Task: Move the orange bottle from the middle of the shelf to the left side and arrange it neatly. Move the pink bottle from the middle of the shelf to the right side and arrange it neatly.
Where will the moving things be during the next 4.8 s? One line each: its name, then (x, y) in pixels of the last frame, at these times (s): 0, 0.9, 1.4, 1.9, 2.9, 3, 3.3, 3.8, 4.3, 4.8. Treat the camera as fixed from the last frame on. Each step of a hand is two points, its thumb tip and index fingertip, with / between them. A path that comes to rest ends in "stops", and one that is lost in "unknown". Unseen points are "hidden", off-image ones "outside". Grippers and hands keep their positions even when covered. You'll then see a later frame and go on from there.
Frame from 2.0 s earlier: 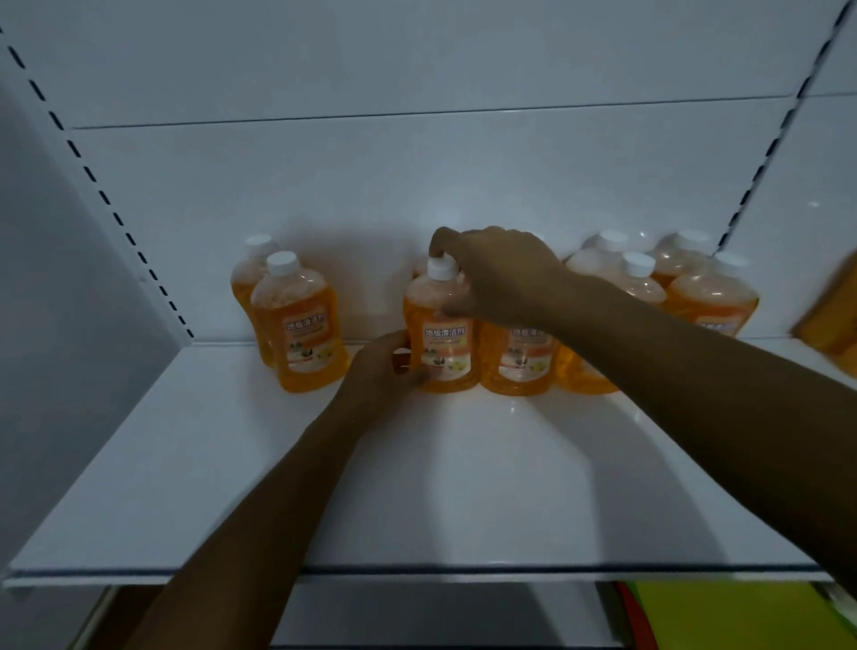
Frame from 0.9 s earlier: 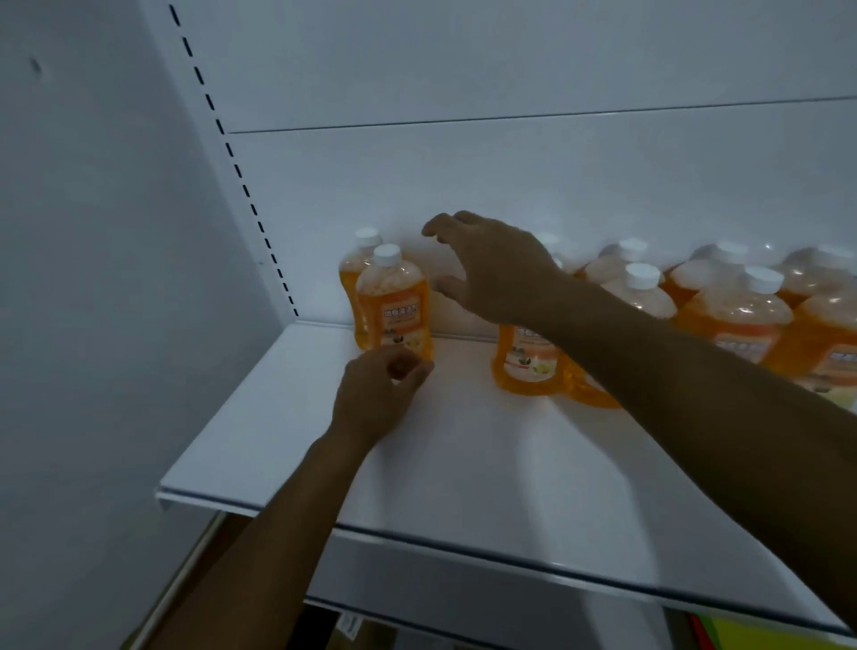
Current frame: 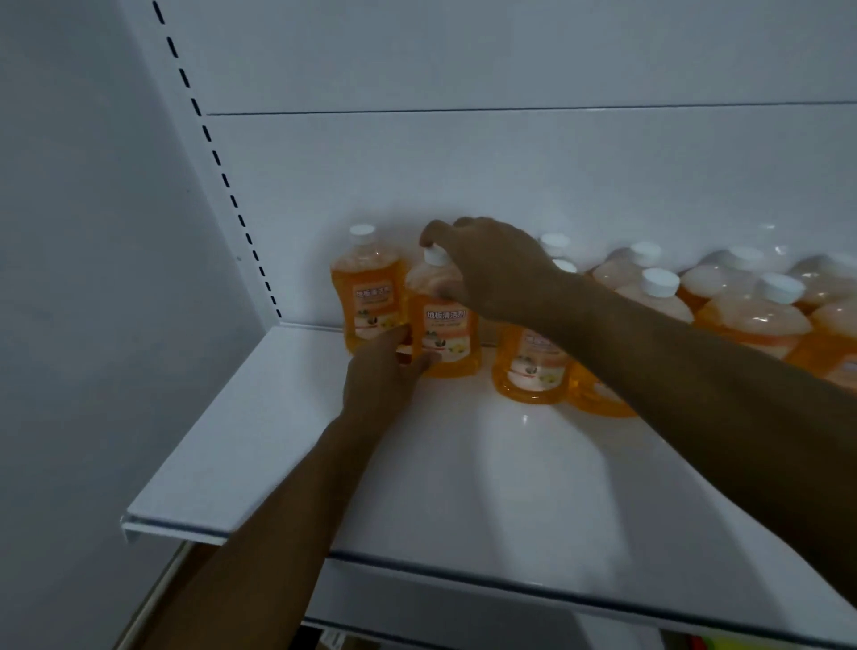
orange bottle with white cap: (443, 316) (466, 301) (472, 292) (472, 292) (472, 292) (472, 292) (472, 292) (472, 292) (472, 292) hidden
orange bottle with white cap: (370, 291) (370, 291) (355, 290) (366, 307) (455, 328) (454, 327) (454, 327) (459, 333) (459, 333) hidden
left hand: (434, 348)/(421, 329) (430, 330)/(415, 325) (376, 335)/(356, 306) (373, 350)/(361, 329) (440, 372)/(440, 351) (441, 374)/(438, 352) (444, 368)/(441, 357) (472, 438)/(437, 383) outside outside
right hand: (430, 285)/(425, 235) (454, 258)/(448, 211) (372, 273)/(358, 224) (379, 288)/(366, 235) (457, 303)/(456, 247) (457, 305)/(456, 247) (456, 305)/(458, 245) (512, 335)/(530, 250) outside unknown

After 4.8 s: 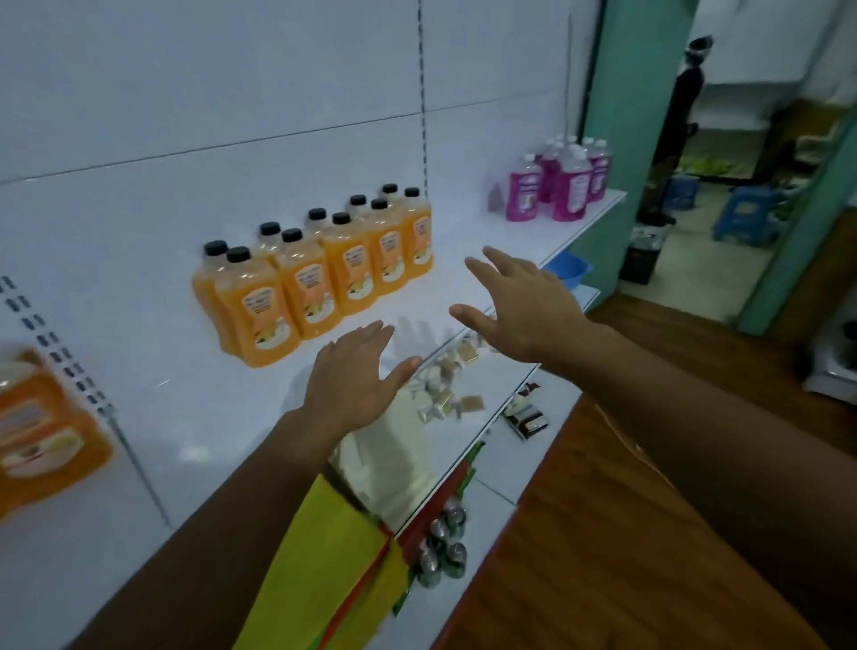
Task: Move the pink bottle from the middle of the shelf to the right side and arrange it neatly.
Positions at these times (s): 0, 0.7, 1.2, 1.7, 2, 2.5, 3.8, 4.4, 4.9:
pink bottle with white cap: (524, 190) (524, 190) (524, 190) (525, 192) (524, 191) (485, 200) (458, 197) stops
left hand: (420, 356)/(392, 323) (586, 234)/(563, 218) (555, 201)/(535, 200) (525, 204)/(506, 199) (524, 205)/(512, 199) (491, 210)/(470, 211) (558, 208)/(545, 199) (578, 207)/(554, 196) (563, 209)/(547, 202)
right hand: (455, 302)/(469, 252) (599, 218)/(607, 193) (560, 179)/(561, 157) (531, 176)/(525, 159) (529, 176)/(520, 161) (493, 186)/(481, 175) (568, 152)/(562, 146) (589, 179)/(586, 168) (574, 183)/(570, 169)

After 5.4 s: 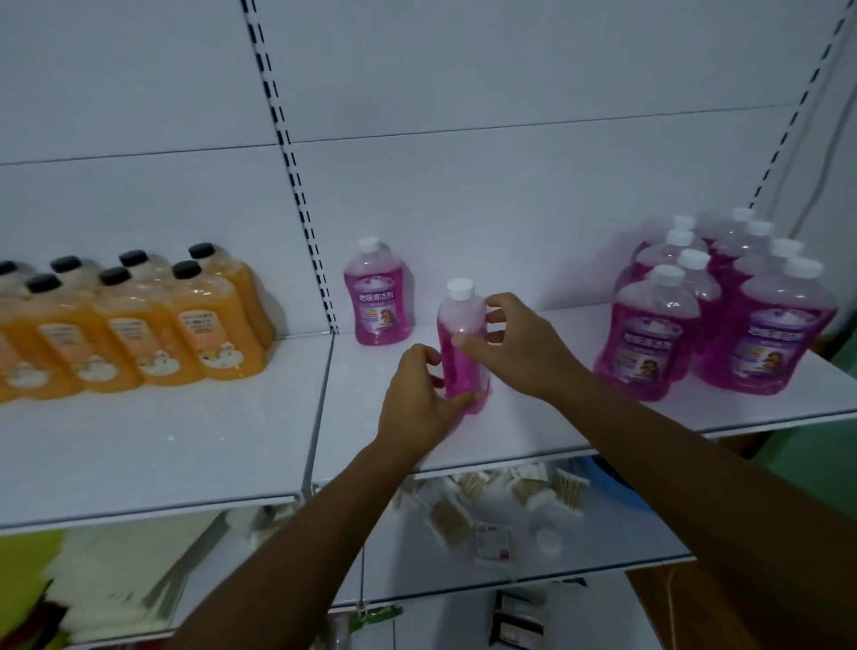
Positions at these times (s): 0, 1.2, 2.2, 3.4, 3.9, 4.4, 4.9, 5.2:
pink bottle with white cap: (463, 346) (380, 315) (372, 317) stops
pink bottle with white cap: (648, 335) (648, 335) (648, 335) (467, 292) (446, 275) (446, 275) (467, 260) (467, 260)
pink bottle with white cap: (696, 295) (696, 295) (696, 295) (696, 295) (696, 295) (696, 295) (696, 295) (680, 307)
left hand: (487, 387)/(447, 358) (378, 338)/(361, 318) (601, 368)/(584, 334) (455, 327)/(452, 312) (459, 314)/(434, 285) (434, 343)/(434, 358) (582, 348)/(571, 327) (650, 362)/(638, 325)
right hand: (452, 337)/(476, 301) (387, 302)/(388, 263) (583, 296)/(585, 283) (471, 285)/(482, 251) (446, 274)/(457, 255) (447, 278)/(462, 253) (583, 298)/(589, 286) (686, 304)/(717, 277)

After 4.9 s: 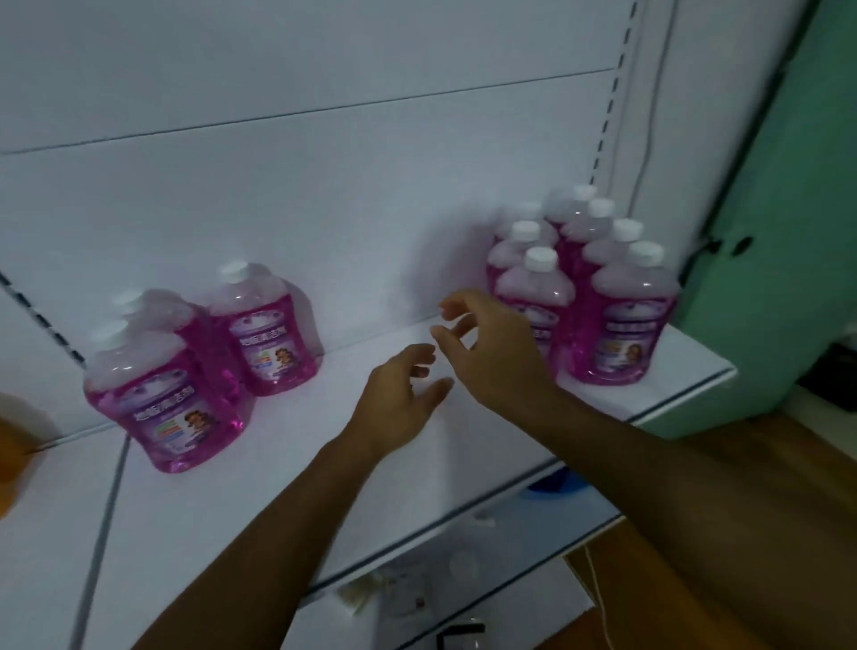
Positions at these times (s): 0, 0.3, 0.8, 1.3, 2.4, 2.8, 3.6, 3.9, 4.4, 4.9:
pink bottle with white cap: (536, 308) (536, 322) (480, 326) (294, 340) (269, 357) stops
pink bottle with white cap: (627, 315) (627, 315) (627, 315) (627, 315) (627, 315) (627, 315) (437, 311) (345, 296) (332, 299) (336, 300)
left hand: (451, 375)/(439, 348) (525, 376)/(507, 332) (470, 368)/(460, 343) (301, 386)/(285, 365) (438, 372)/(419, 344) (596, 370)/(589, 333) (429, 342)/(414, 321) (386, 341)/(351, 308) (383, 340)/(343, 307) (396, 352)/(357, 313)
right hand: (435, 326)/(440, 308) (546, 312)/(572, 277) (483, 317)/(502, 283) (294, 332)/(307, 296) (430, 317)/(441, 282) (631, 301)/(674, 250) (429, 305)/(442, 254) (343, 291)/(344, 243) (333, 298)/(337, 256) (350, 301)/(345, 248)

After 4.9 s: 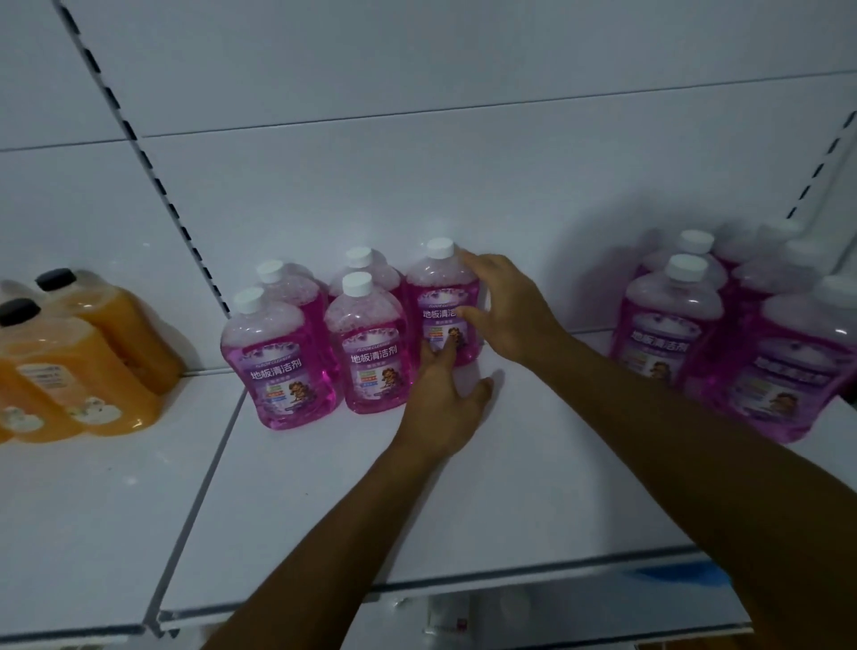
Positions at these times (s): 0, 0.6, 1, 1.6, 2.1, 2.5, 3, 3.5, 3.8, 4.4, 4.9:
pink bottle with white cap: (445, 304) (443, 269) stops
pink bottle with white cap: (666, 326) (662, 334) (649, 334) (467, 324) (455, 334) stops
pink bottle with white cap: (793, 365) (793, 365) (793, 365) (793, 365) (793, 365) (793, 365) (793, 365) (847, 370) (838, 376) (584, 315) (558, 296)
left hand: (494, 371)/(463, 320) (637, 385)/(592, 329) (654, 391)/(638, 346) (476, 378)/(461, 323) (464, 389)/(448, 335) (456, 397)/(443, 344) (581, 414)/(554, 363) (777, 429)/(746, 362) (758, 418)/(755, 367) (588, 357)/(574, 324) (570, 337)/(534, 292)
right hand: (458, 306)/(465, 251) (679, 312)/(714, 250) (658, 328)/(681, 273) (469, 323)/(478, 270) (456, 332)/(467, 283) (458, 334)/(469, 286) (568, 328)/(594, 266) (786, 355)/outside (782, 356)/(846, 301) (571, 311)/(595, 262) (530, 297)/(544, 253)

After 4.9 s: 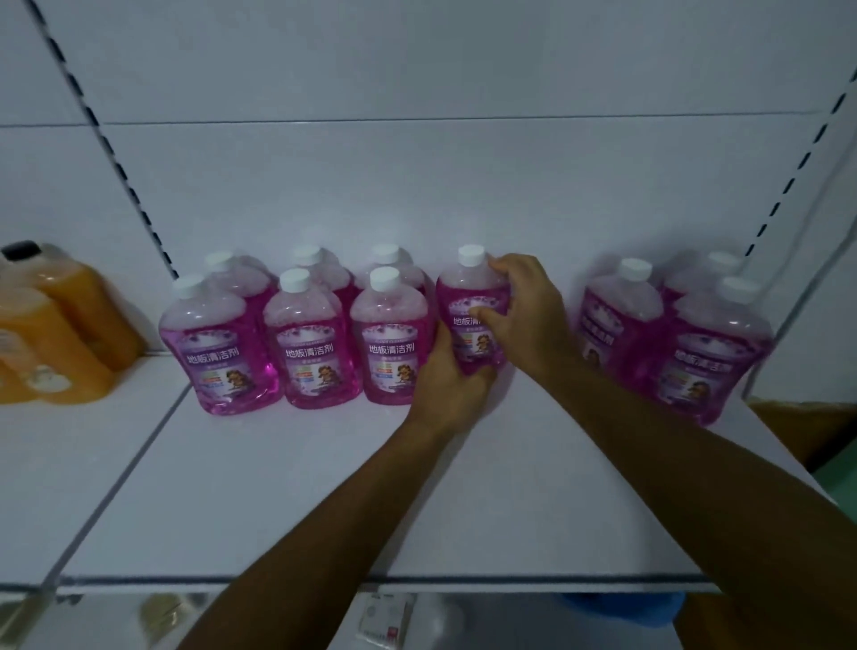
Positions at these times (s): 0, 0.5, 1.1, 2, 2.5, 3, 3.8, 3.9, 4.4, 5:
pink bottle with white cap: (473, 308) (475, 305) (485, 304) (487, 277) stops
pink bottle with white cap: (616, 319) (616, 319) (616, 319) (589, 325) (502, 339) (475, 335) stops
pink bottle with white cap: (707, 352) (707, 352) (707, 352) (707, 352) (707, 352) (707, 352) (707, 352) (707, 352) (726, 351) (599, 322)
left hand: (504, 351)/(475, 304) (488, 360)/(462, 309) (519, 369)/(496, 311) (599, 372)/(581, 346) (498, 380)/(480, 341) (469, 386)/(452, 344) (586, 392)/(572, 349) (621, 391)/(602, 342) (674, 402)/(673, 368) (587, 376)/(573, 334)
right hand: (473, 309)/(491, 267) (471, 306)/(487, 271) (495, 295)/(515, 238) (591, 319)/(612, 254) (507, 331)/(509, 271) (486, 326)/(481, 264) (571, 328)/(581, 276) (619, 323)/(635, 275) (707, 343)/(740, 295) (581, 314)/(597, 269)

